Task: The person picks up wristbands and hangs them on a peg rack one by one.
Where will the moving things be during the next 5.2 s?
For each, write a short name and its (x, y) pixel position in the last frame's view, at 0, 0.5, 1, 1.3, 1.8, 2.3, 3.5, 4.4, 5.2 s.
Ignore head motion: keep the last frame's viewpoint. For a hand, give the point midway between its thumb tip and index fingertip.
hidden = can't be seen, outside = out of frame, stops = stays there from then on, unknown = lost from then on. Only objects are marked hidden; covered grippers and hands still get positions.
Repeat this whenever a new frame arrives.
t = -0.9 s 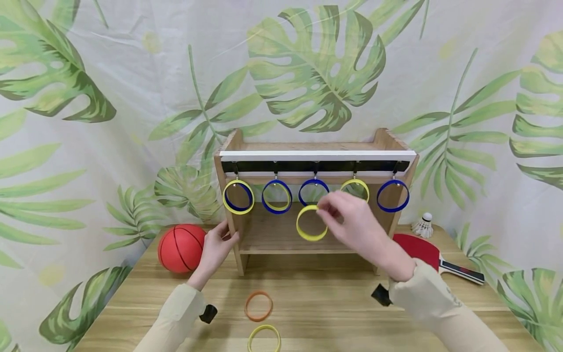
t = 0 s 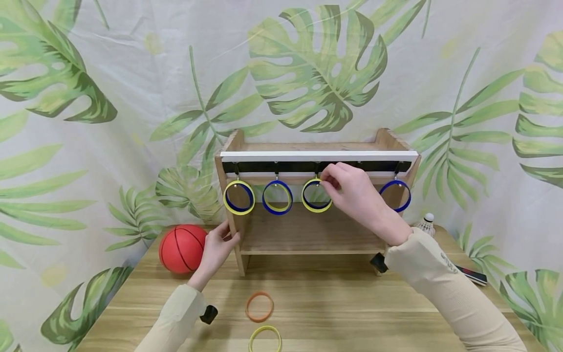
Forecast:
yellow wristband: (265, 341) (265, 341) (265, 341) (265, 341) (266, 342) (279, 335) (356, 194) stops
right hand: (312, 183) (313, 195) (280, 292) (270, 319) (265, 329) (272, 312) (350, 181) (319, 232) (263, 293)

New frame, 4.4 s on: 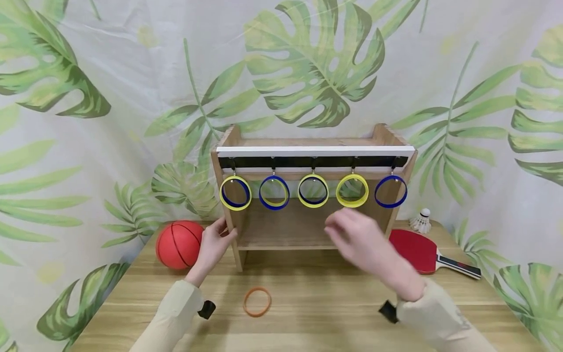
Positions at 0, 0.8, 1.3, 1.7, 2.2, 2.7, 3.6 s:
orange wristband: (257, 302) (257, 302) (257, 301) (263, 304) (294, 286) (353, 230) (393, 191)
right hand: (316, 228) (260, 289) (257, 292) (259, 286) (286, 269) (348, 217) (387, 177)

